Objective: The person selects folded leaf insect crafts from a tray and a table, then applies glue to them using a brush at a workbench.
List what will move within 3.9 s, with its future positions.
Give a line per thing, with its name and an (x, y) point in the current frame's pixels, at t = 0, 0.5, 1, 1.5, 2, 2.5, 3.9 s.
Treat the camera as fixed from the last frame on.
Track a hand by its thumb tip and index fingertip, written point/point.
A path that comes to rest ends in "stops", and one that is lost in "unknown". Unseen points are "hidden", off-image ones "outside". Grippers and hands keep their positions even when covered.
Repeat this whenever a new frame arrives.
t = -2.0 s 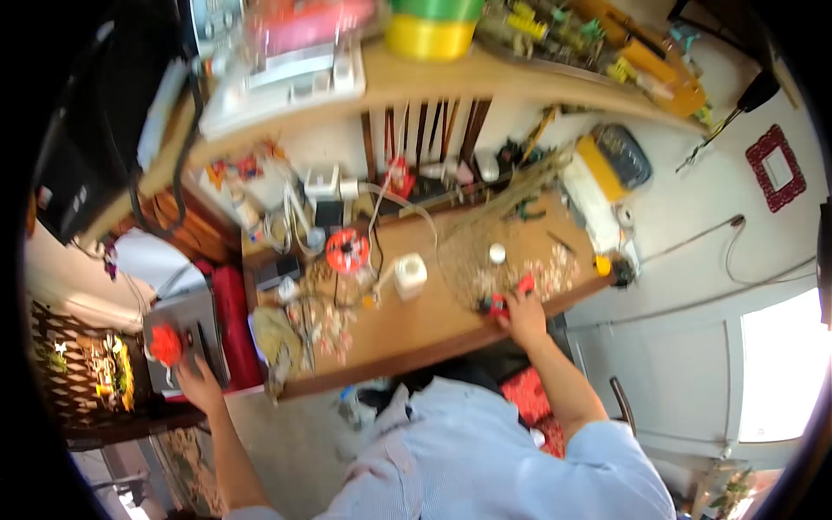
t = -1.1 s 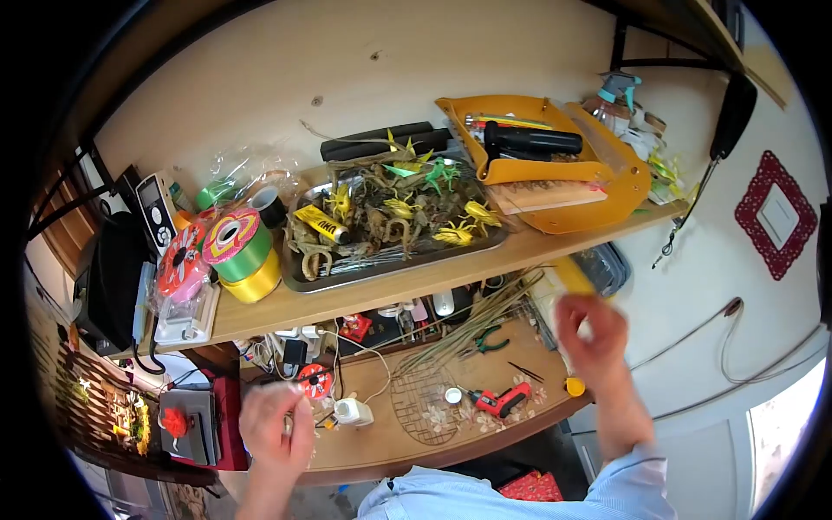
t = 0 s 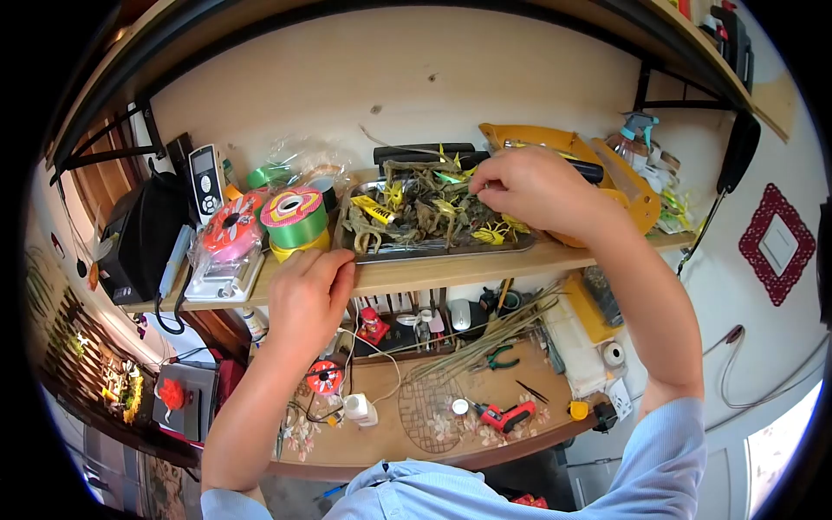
folded leaf dragonfly: hidden hidden (463, 146) (487, 131) (420, 160) (415, 403) (401, 434)
left hand: (348, 268)/(345, 258) (346, 267)/(344, 259) (345, 269)/(344, 259) (346, 279)/(343, 268) (428, 253)/(418, 219) (430, 428)/(412, 422) (341, 441)/(342, 448)
right hand: (486, 196)/(485, 184) (480, 196)/(495, 198) (487, 134)/(492, 151) (508, 119)/(513, 136) (458, 151)/(470, 172) (434, 392)/(439, 393) (478, 339)/(473, 326)

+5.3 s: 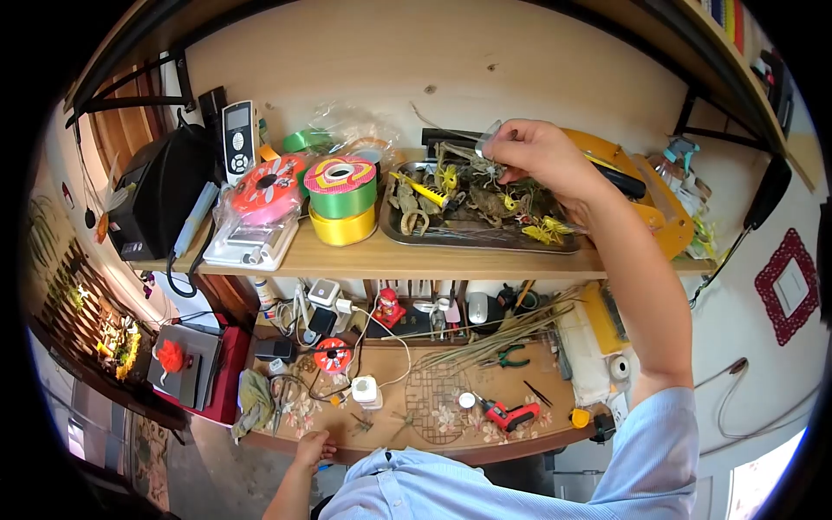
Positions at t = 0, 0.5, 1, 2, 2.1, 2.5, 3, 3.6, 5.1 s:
yellow UHU glue tube: (421, 190) (421, 190) (421, 190) (451, 204) (448, 207) (461, 214) stops
folded leaf insect: (489, 146) (442, 269) (377, 428) (326, 436) (326, 434) stops
left hand: (325, 432)/(328, 436) (356, 409)/(381, 418) (375, 415)/(385, 406) (328, 432)/(325, 429) (327, 430)/(324, 428) (320, 426)/(312, 420) (302, 422)/(292, 416) (333, 402)/(341, 401) (406, 412)/(419, 407)
right hand: (485, 151)/(490, 157) (435, 405)/(420, 390) (409, 430)/(399, 418) (498, 213)/(498, 203) (494, 213)/(500, 207) (433, 171)/(440, 163) (433, 131)/(442, 130) (459, 166)/(455, 145) (453, 154)/(463, 152)

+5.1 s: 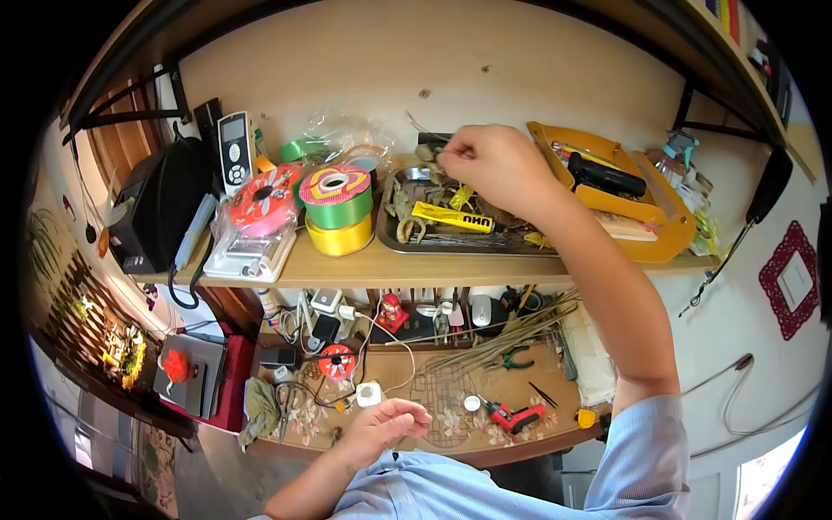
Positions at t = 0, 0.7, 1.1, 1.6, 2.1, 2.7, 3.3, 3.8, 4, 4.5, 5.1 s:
olive folded leaf insect: hidden hidden (427, 136) (447, 100) (469, 353) (536, 361) (505, 319) (500, 317) (517, 334) hidden hidden
brown woven leaf figure: hidden hidden hidden (443, 152) (462, 373) (484, 386) (446, 380) (445, 393) (440, 330) (424, 158) (411, 162)
left hand: (409, 419)/(422, 413) (394, 422)/(405, 417) (395, 424)/(408, 420) (395, 414)/(409, 409) (447, 377)/(467, 338) (466, 401)/(484, 379) (437, 359)/(452, 370) (444, 369)/(449, 375) (443, 374)/(442, 377) (405, 166)/(395, 156) (407, 157)/(403, 149)
right hand: (447, 160)/(457, 158) (438, 179)/(433, 173) (439, 130)/(434, 132) (461, 87)/(453, 95) (473, 326)/(462, 319) (549, 360)/(522, 341) (525, 312)/(518, 301) (507, 312)/(501, 307) (536, 323)/(531, 318) (450, 425)/(456, 423) (440, 415)/(443, 411)

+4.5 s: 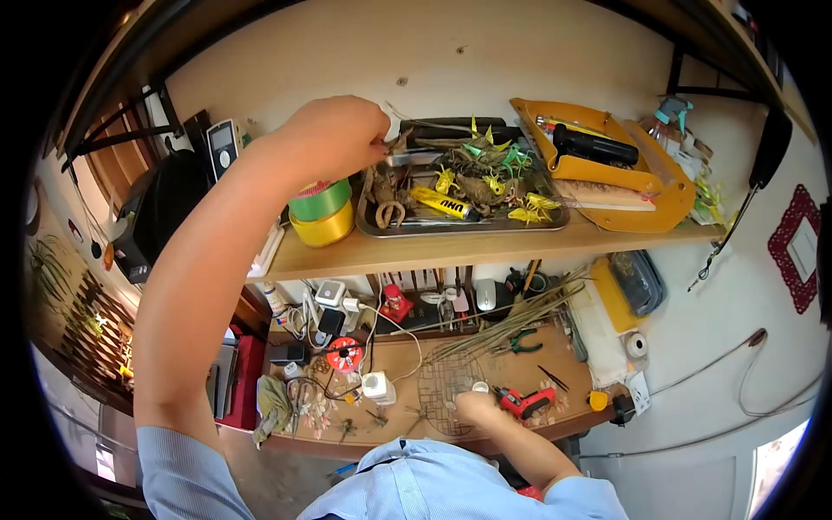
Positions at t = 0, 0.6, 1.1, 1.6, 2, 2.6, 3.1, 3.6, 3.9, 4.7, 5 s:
grey-green leaf insect: hidden hidden hidden hidden (426, 142) (420, 278) (412, 370) (416, 363) hidden hidden hidden
long-legged dried leaf insect: hidden hidden hidden hidden hidden hidden hidden (439, 119) (416, 138) stops
left hand: (376, 153)/(366, 144) (382, 144)/(379, 137) (426, 153)/(417, 148) (430, 168)/(417, 161) (431, 127)/(410, 125) (388, 255)/(393, 263) (383, 365)/(393, 364) (396, 371)/(402, 369) (437, 388)/(436, 388) (436, 400)/(437, 401) (438, 405)/(438, 405)
right hand: (457, 412)/(464, 410) (445, 402)/(449, 398) (466, 393)/(466, 389) (473, 398)/(474, 394) (488, 387)/(488, 382) (527, 159)/(524, 140) (491, 135)/(498, 131) (477, 108)/(480, 110) (464, 138)/(471, 133) (473, 107)/(490, 113) (490, 75)/(493, 93)

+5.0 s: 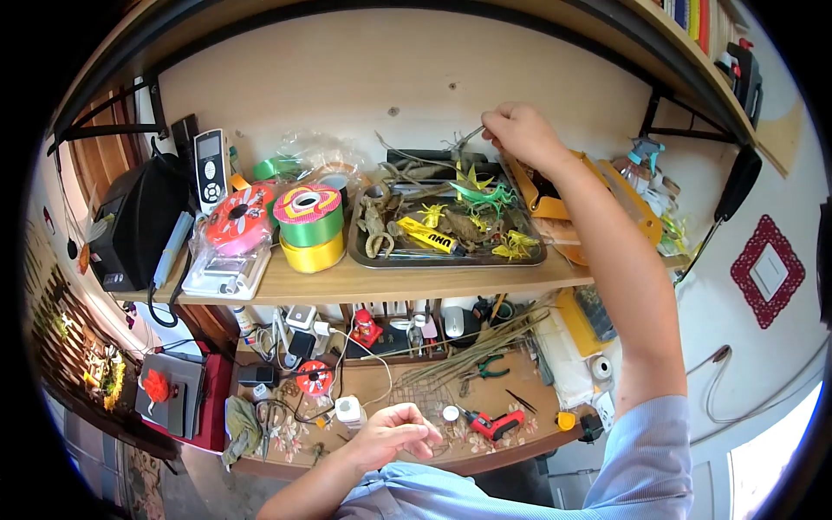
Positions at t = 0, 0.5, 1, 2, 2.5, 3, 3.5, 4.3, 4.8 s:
grey-green leaf insect: hidden (397, 376) (401, 405) (404, 420) (393, 426) (381, 427) (389, 434) hidden hidden
slender leaf grasshopper: (463, 143) (419, 347) (417, 420) (419, 434) (408, 439) (398, 437) (398, 434) hidden hidden
long-legged dried leaf insect: (413, 172) hidden hidden hidden (411, 173) (439, 151) (431, 438) (422, 431) hidden
left hand: (423, 428)/(422, 428) (364, 391)/(410, 371) (404, 421)/(410, 403) (408, 435)/(413, 415) (398, 441)/(401, 419) (386, 441)/(387, 420) (391, 442)/(392, 430) (401, 423)/(391, 414) (440, 428)/(438, 415)
right hand: (485, 117)/(484, 133) (450, 397)/(445, 388) (479, 173)/(474, 157) (483, 163)/(483, 160) (434, 178)/(433, 172) (472, 130)/(467, 122) (461, 421)/(459, 418) (440, 418)/(433, 406) (491, 198)/(491, 175)

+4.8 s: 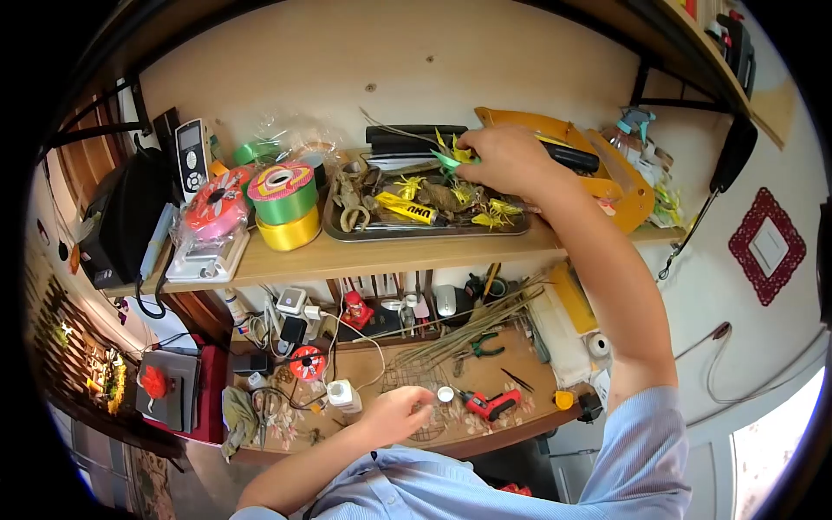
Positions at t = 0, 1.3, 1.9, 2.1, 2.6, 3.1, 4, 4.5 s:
green ribbon insect: (452, 161) (484, 124) (478, 119) (455, 140) (458, 162) (458, 162) hidden hidden
yellow-green ribbon insect: (454, 147) (474, 153) (471, 152) (475, 164) (454, 148) hidden hidden hidden
pale folded leaf insect: hidden (438, 166) (415, 100) (411, 76) (352, 308) (375, 436) (409, 429) (403, 429)
left hand: (429, 409)/(427, 395) (429, 182)/(413, 172) (411, 114)/(398, 106) (405, 88)/(390, 81) (355, 347)/(324, 290) (370, 443)/(366, 436) (327, 500)/(327, 500) outside
right hand: (470, 167)/(470, 144) (502, 138)/(496, 110) (495, 133)/(488, 107) (478, 147)/(466, 120) (484, 119)/(478, 97) (389, 446)/(382, 420) (412, 438)/(417, 422) (406, 459)/(418, 457)

